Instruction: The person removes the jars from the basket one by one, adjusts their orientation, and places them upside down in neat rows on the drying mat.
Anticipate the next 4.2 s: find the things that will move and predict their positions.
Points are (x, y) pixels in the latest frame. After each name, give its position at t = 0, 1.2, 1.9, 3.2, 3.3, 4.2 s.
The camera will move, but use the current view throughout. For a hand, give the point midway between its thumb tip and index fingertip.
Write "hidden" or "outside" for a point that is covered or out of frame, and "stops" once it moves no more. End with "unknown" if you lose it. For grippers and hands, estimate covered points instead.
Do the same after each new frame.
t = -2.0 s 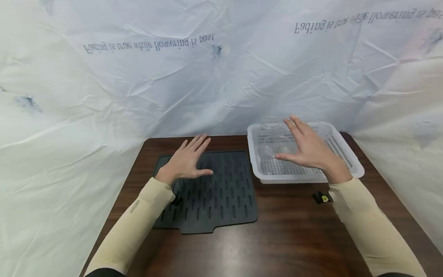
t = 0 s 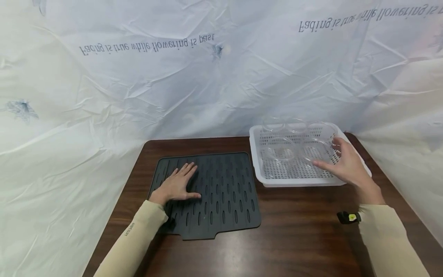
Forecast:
clear plastic jar: (316, 154) (314, 154) (313, 153) (328, 150) (328, 150) (327, 143)
right hand: (329, 151) (324, 155) (320, 154) (334, 148) (333, 149) (334, 139)

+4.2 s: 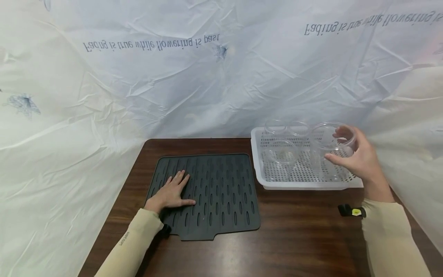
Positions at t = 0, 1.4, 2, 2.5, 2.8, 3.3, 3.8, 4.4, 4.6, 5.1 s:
clear plastic jar: (330, 148) (310, 127) (293, 123) (283, 124) (277, 125) (267, 129) (262, 132) stops
right hand: (337, 143) (309, 122) (296, 119) (284, 121) (277, 123) (267, 128) (262, 132) (255, 131) stops

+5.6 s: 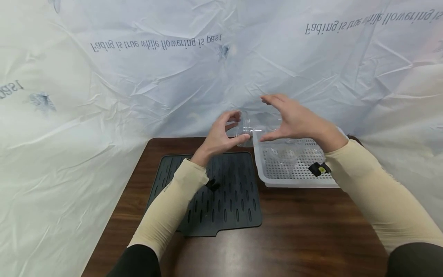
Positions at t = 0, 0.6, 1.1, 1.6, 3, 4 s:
left hand: (246, 123) (240, 121) (242, 121) (241, 122) (239, 122) (211, 165)
right hand: (262, 117) (276, 110) (287, 112) (288, 117) (291, 121) (279, 109)

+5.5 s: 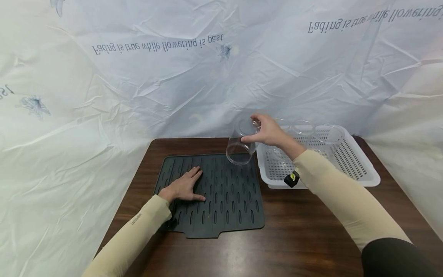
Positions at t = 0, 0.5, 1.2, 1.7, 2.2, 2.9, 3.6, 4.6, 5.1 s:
clear plastic jar: (243, 142) (239, 148) (239, 152) stops
right hand: (247, 127) (240, 134) (238, 139) (238, 140) (238, 137) (262, 116) (287, 130) (295, 148) (295, 154)

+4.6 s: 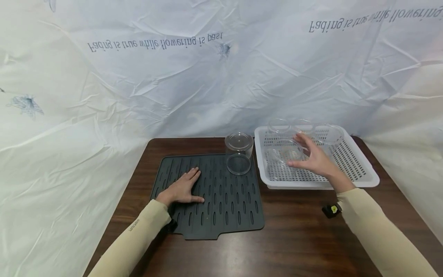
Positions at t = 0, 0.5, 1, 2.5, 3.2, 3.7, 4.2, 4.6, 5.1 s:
right hand: (295, 149) (295, 154) (292, 157) (289, 160) (291, 158) (292, 159) (294, 156) (296, 154) (296, 152)

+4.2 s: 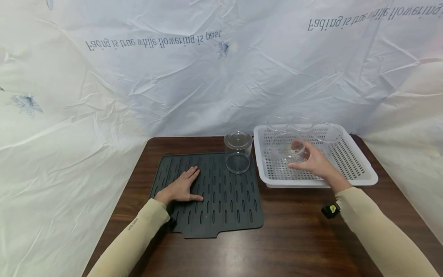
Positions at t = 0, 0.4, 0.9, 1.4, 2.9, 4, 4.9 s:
clear plastic jar: (291, 151) (290, 149) (289, 148) (288, 145) (279, 135) (263, 133) (253, 135)
right hand: (293, 154) (295, 153) (295, 151) (294, 147) (286, 134) (269, 133) (261, 136)

